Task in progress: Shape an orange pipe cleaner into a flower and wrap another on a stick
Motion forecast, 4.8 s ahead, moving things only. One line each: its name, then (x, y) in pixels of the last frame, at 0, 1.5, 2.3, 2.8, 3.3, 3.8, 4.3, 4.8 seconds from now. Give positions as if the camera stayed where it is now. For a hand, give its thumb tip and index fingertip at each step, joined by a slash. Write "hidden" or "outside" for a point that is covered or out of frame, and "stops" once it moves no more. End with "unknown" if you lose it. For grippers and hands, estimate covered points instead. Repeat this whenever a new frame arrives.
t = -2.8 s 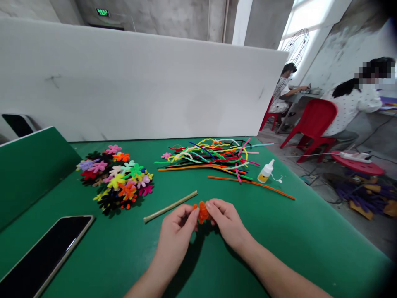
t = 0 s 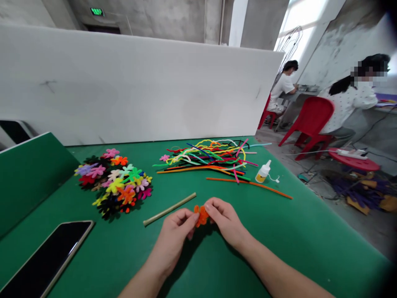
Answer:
orange pipe cleaner flower: (201, 215) (198, 210) (196, 219) (198, 219) (196, 229) (195, 229) (197, 220) (200, 214)
left hand: (201, 213)/(196, 227) (201, 217)/(205, 224) (198, 214)/(196, 222) (200, 216)/(196, 227) (203, 218)/(199, 231) (198, 215)/(197, 225) (193, 210)/(195, 220) (194, 210)/(199, 219)
right hand: (205, 205)/(206, 216) (206, 207)/(207, 218) (199, 221)/(200, 230) (203, 222)/(207, 228) (202, 229)/(207, 233) (201, 224)/(206, 229) (202, 218)/(205, 225) (201, 213)/(205, 219)

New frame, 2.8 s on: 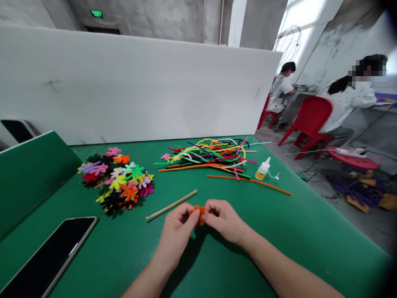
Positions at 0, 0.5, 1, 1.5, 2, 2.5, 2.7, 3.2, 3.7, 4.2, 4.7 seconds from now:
orange pipe cleaner flower: (200, 214) (198, 223) (197, 223) (199, 214) (202, 208) (204, 208) (204, 209) (204, 208) (206, 208) (205, 207) (202, 217)
left hand: (202, 211)/(198, 221) (204, 212)/(201, 224) (200, 209)/(199, 219) (195, 204)/(197, 214) (196, 205)/(201, 213) (206, 215)/(204, 227) (204, 216)/(201, 229) (203, 213)/(203, 224) (202, 210)/(202, 219) (202, 209)/(202, 218) (201, 209)/(199, 217)
right hand: (205, 217)/(209, 223) (203, 223)/(209, 226) (203, 218)/(208, 223) (203, 213)/(207, 219) (203, 208)/(207, 214) (203, 209)/(207, 214) (204, 211)/(208, 216) (204, 210)/(208, 214) (204, 209)/(208, 215) (202, 206)/(205, 214) (200, 216)/(202, 224)

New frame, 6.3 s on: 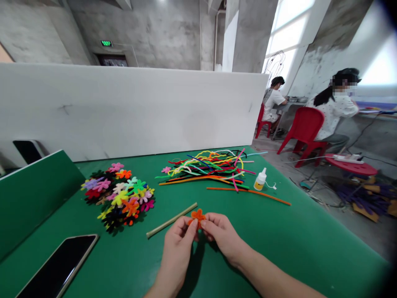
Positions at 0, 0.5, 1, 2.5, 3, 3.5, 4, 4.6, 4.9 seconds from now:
orange pipe cleaner flower: (198, 217) (200, 223) (200, 221) (203, 225) (201, 224) (200, 222) (198, 219) (203, 228) (203, 228)
left hand: (198, 220)/(198, 229) (202, 222)/(197, 236) (207, 225)/(204, 237) (203, 222)/(200, 234) (201, 221)/(200, 232) (194, 216)/(196, 225) (195, 216)/(200, 223) (206, 227)/(207, 233) (206, 224)/(210, 233)
right hand: (199, 220)/(206, 230) (201, 220)/(205, 222) (202, 222)/(206, 223) (205, 214)/(206, 225) (201, 221)/(205, 230) (204, 218)/(209, 228) (201, 221)/(203, 232) (204, 219)/(205, 223) (205, 217)/(205, 222)

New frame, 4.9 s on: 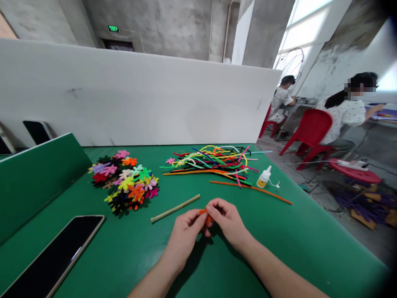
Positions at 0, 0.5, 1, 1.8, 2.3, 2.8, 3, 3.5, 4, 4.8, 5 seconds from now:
orange pipe cleaner flower: (207, 217) (207, 222) (206, 216) (205, 214) (204, 213) (206, 213) (204, 215) (197, 210) (175, 200) stops
left hand: (209, 214)/(213, 223) (210, 216)/(209, 231) (209, 212)/(207, 223) (207, 211)/(207, 219) (200, 206)/(203, 214) (203, 211)/(204, 220) (202, 209)/(203, 218) (193, 202)/(193, 211) (169, 198)/(170, 204) (173, 202)/(174, 203) (178, 198)/(180, 200)
right hand: (208, 207)/(208, 212) (207, 211)/(209, 219) (213, 200)/(207, 206) (211, 202)/(207, 209) (208, 207)/(211, 215) (209, 206)/(208, 212) (208, 208)/(207, 214) (213, 200)/(209, 202) (212, 203)/(207, 205) (208, 207)/(205, 211) (208, 208)/(205, 212)

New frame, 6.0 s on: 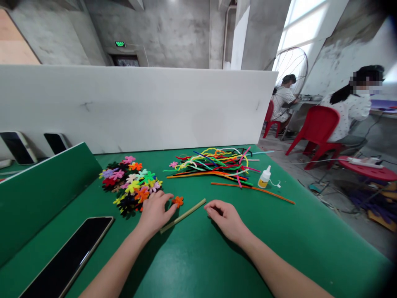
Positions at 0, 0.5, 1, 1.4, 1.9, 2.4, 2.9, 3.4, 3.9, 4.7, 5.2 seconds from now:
pale green stick: (183, 216) (183, 216) (183, 216) (183, 216) (183, 216) (183, 216) (183, 216) (196, 219) (197, 217) (185, 201) (207, 237)
long orange pipe cleaner: (254, 189) (254, 189) (254, 189) (254, 189) (254, 189) (254, 195) (239, 207) (237, 215) (235, 214) (236, 207) (227, 220)
left hand: (175, 204)/(174, 199) (182, 203)/(179, 198) (191, 209)/(191, 204) (191, 210)/(191, 205) (186, 207)/(188, 206) (185, 206)/(187, 205) (181, 206)/(183, 208) (194, 217)/(198, 221) (198, 219)/(200, 220) (187, 205)/(185, 201) (206, 230)/(202, 238)
right hand: (208, 209)/(205, 215) (207, 209)/(204, 213) (206, 213)/(203, 216) (206, 214)/(202, 215) (230, 190)/(226, 185) (239, 189)/(233, 185) (224, 194)/(216, 187) (214, 208)/(210, 202) (215, 214)/(212, 214) (221, 208)/(217, 210) (218, 226)/(215, 233)

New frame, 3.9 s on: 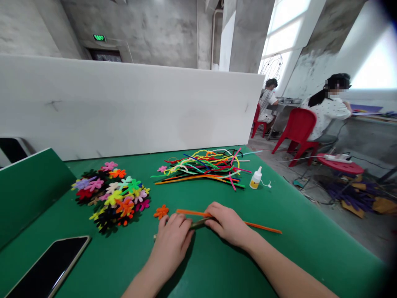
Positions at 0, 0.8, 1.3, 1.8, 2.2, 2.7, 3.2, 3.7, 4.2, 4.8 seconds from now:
pale green stick: (190, 227) (175, 211) (200, 249) (188, 269) (190, 259) (196, 268) (207, 259) (194, 221) (207, 225) (207, 234)
long orange pipe cleaner: (230, 220) (230, 212) (221, 228) (219, 230) (215, 230) (217, 229) (217, 226) (221, 233) (228, 225) (223, 230)
left hand: (190, 229)/(193, 229) (178, 215)/(176, 210) (200, 242)/(196, 250) (205, 250)/(189, 258) (193, 221)/(182, 239) (205, 237)/(187, 257) (209, 250)/(191, 259) (192, 221)/(184, 239) (195, 222)/(204, 239) (210, 220)/(217, 239)
right hand: (208, 222)/(206, 222) (215, 215)/(210, 218) (212, 234)/(209, 243) (207, 235)/(202, 240) (205, 236)/(197, 238) (208, 238)/(202, 243) (209, 232)/(202, 238) (194, 246)/(185, 231) (212, 208)/(208, 221) (209, 223)/(205, 233)

